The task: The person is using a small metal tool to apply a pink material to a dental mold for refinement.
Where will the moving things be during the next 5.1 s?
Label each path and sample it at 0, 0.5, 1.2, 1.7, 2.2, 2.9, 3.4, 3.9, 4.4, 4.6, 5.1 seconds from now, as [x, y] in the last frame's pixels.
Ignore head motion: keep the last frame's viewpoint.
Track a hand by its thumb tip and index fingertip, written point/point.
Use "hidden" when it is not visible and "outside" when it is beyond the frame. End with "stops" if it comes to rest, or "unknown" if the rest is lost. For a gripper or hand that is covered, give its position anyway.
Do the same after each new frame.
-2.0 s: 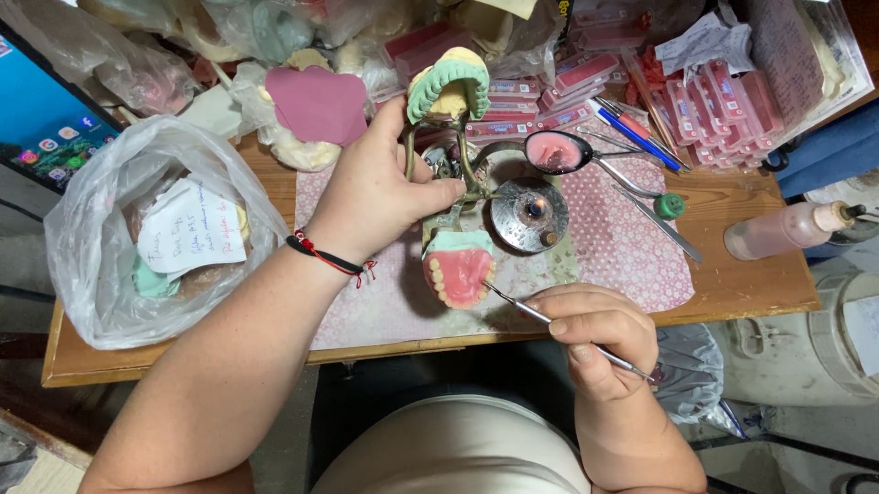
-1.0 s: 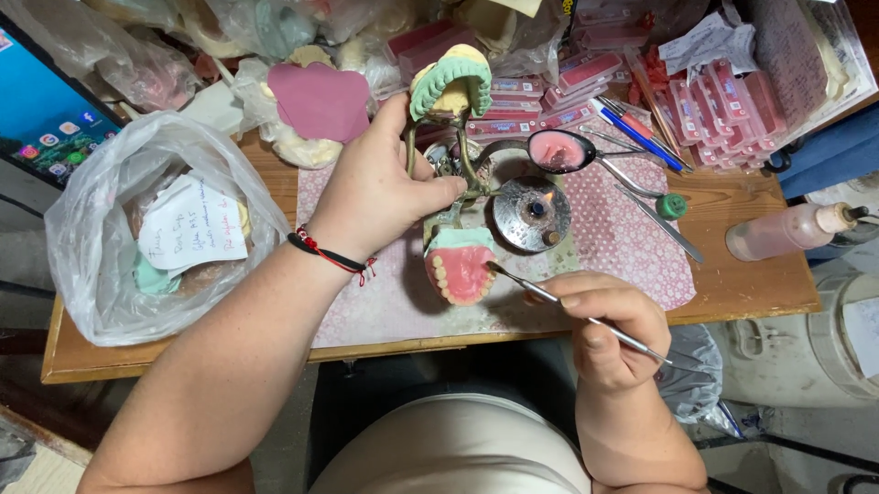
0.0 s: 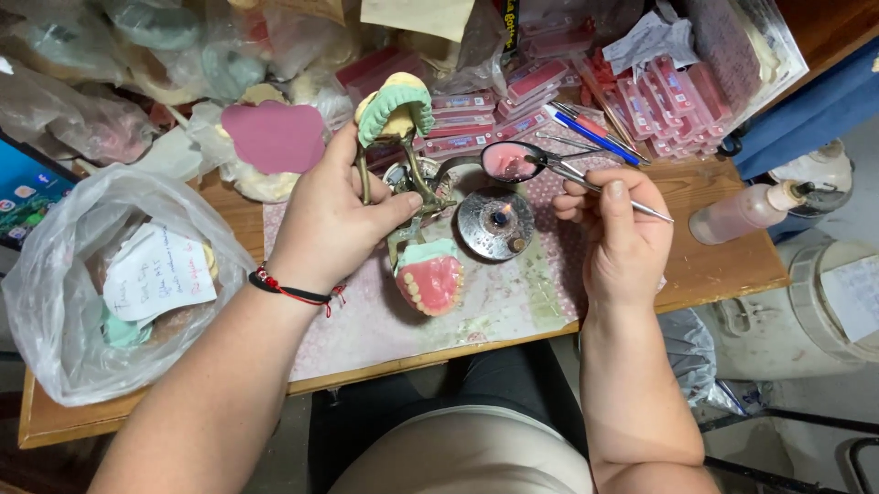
metal wax spatula: [600, 189] [588, 188] [580, 181] [576, 219] [577, 219] [539, 295] [543, 311] [546, 316] [541, 336] [540, 344] [552, 329]
right hand: [613, 180]/[593, 180] [598, 180]/[580, 180] [608, 177]/[583, 174] [596, 209]/[569, 210] [598, 210]/[574, 211] [555, 299]/[534, 291] [562, 319]/[537, 309] [560, 326]/[539, 314] [552, 352]/[527, 334] [549, 359]/[526, 343] [561, 341]/[540, 327]

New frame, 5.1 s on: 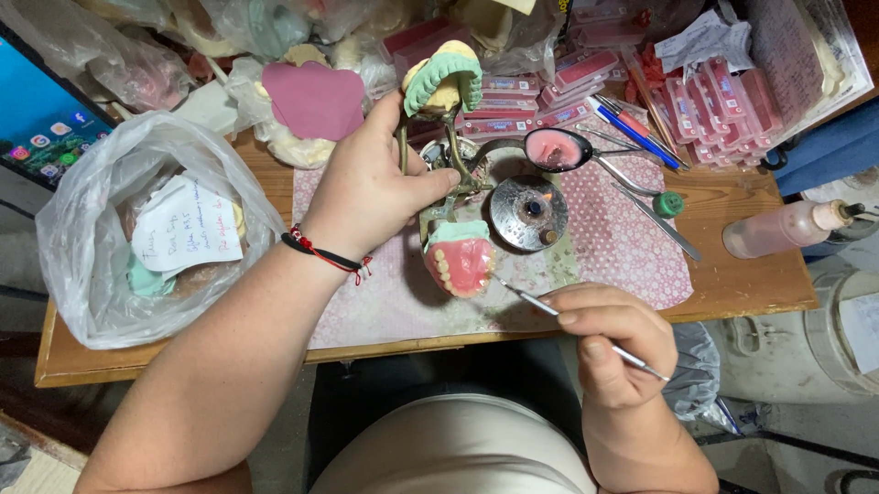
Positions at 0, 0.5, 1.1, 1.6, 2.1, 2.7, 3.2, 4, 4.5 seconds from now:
metal wax spatula: [581, 327] [573, 315] [578, 317] [566, 315] [562, 296] [565, 297] [605, 242] [600, 230] [601, 230]
right hand: [589, 340]/[567, 323] [587, 330]/[564, 315] [595, 330]/[573, 317] [588, 334]/[552, 309] [581, 312]/[552, 291] [588, 312]/[556, 291] [638, 242]/[602, 234] [627, 226]/[600, 224] [628, 226]/[601, 224]

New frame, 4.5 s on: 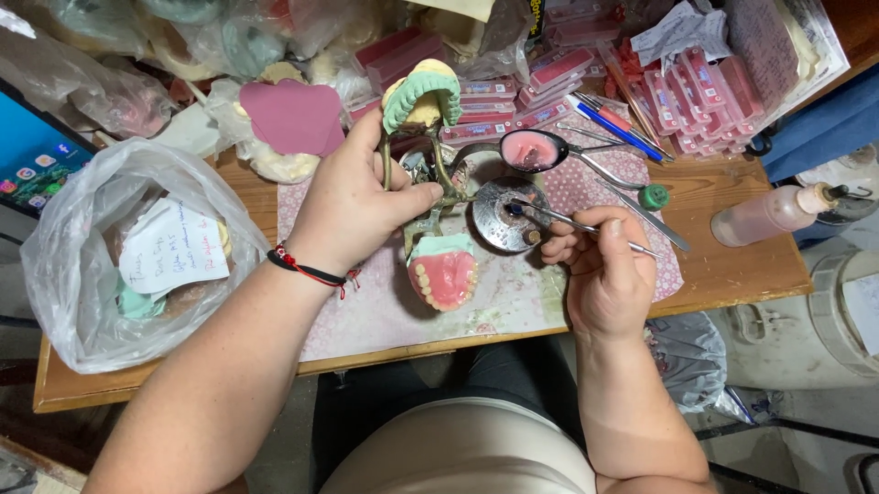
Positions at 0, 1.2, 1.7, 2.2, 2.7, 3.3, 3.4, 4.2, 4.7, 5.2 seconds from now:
metal wax spatula: [584, 226] [546, 332] [544, 320] [541, 316] [547, 305] [621, 180] [620, 181] [611, 179] [605, 181] [612, 187]
right hand: [610, 221]/[584, 221] [557, 344]/[529, 328] [552, 331]/[526, 313] [547, 328]/[524, 312] [555, 314]/[532, 299] [639, 174]/[620, 173] [637, 177]/[617, 175] [631, 174]/[612, 175] stops

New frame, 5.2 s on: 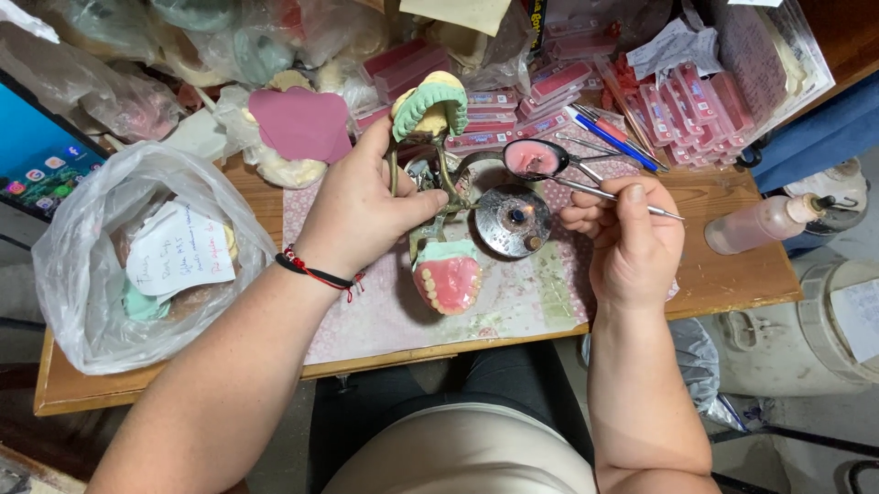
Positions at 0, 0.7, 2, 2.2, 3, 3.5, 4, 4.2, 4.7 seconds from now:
metal wax spatula: [611, 196] [606, 196] [606, 197] [616, 196] [605, 192] [607, 189] [601, 219] [600, 219] [556, 272]
right hand: [632, 186]/[607, 188] [622, 191]/[604, 190] [622, 195]/[607, 190] [639, 191]/[622, 187] [627, 189]/[609, 186] [633, 189]/[613, 185] [620, 214]/[603, 213] [622, 215]/[603, 214] [584, 269]/[562, 269]

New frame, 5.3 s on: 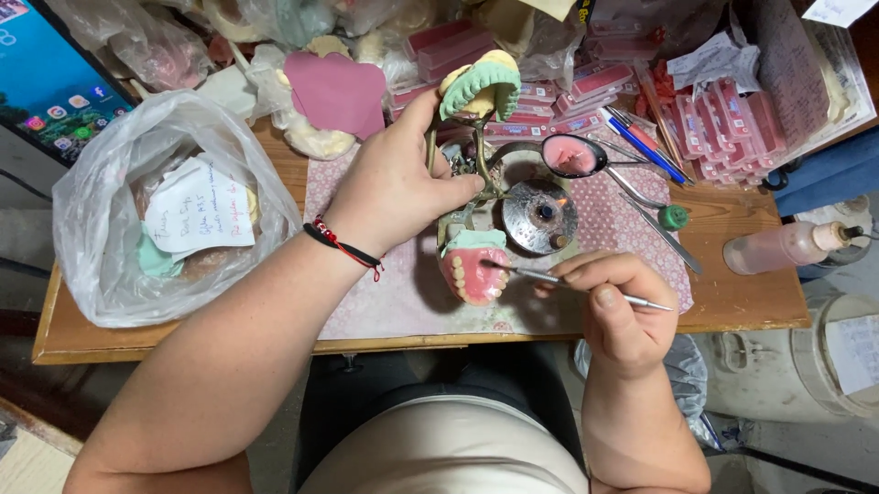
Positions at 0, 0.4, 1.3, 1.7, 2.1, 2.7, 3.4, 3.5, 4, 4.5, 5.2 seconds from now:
metal wax spatula: [577, 285] [581, 287] [643, 194] [639, 189] [637, 188] [620, 222] [617, 222] [616, 239] [574, 273] [580, 278] [591, 286]
right hand: [601, 291]/[576, 280] [610, 290]/[584, 282] [668, 192]/[648, 189] [674, 186]/[647, 182] [673, 187]/[645, 181] [646, 219]/[625, 217] [651, 222]/[629, 220] [646, 232]/[621, 233] [596, 271]/[575, 271] [604, 280]/[582, 273] [612, 287]/[587, 281]

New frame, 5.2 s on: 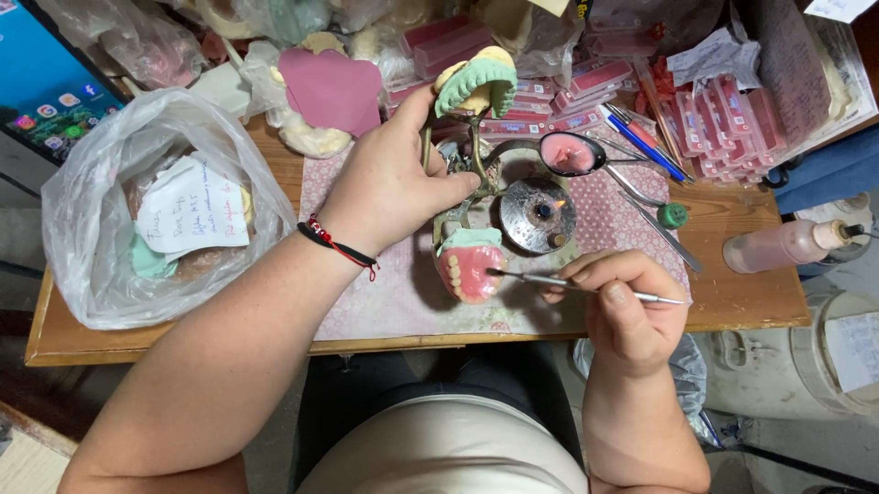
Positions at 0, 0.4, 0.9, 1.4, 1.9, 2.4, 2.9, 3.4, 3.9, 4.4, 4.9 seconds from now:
metal wax spatula: [586, 287] [657, 192] [648, 198] [639, 192] [623, 224] [590, 272] [574, 300] [577, 313] [568, 337] [559, 340] [557, 341]
left hand: [473, 179]/[459, 92] [473, 178]/[463, 94] [471, 178]/[461, 94] [471, 178]/[461, 98] [474, 178]/[460, 93] [478, 173]/[461, 85] [477, 175]/[457, 87] [476, 173]/[457, 85] [476, 168]/[458, 77] [477, 168]/[454, 73] [476, 167]/[455, 70]
right hand: [608, 288]/[583, 281] [682, 189]/[663, 187] [672, 192]/[652, 190] [676, 187]/[650, 189] [645, 222]/[628, 218] [623, 270]/[598, 270] [597, 309]/[574, 296] [601, 322]/[576, 309] [586, 358]/[557, 333] [580, 369]/[550, 339] [577, 370]/[548, 341]

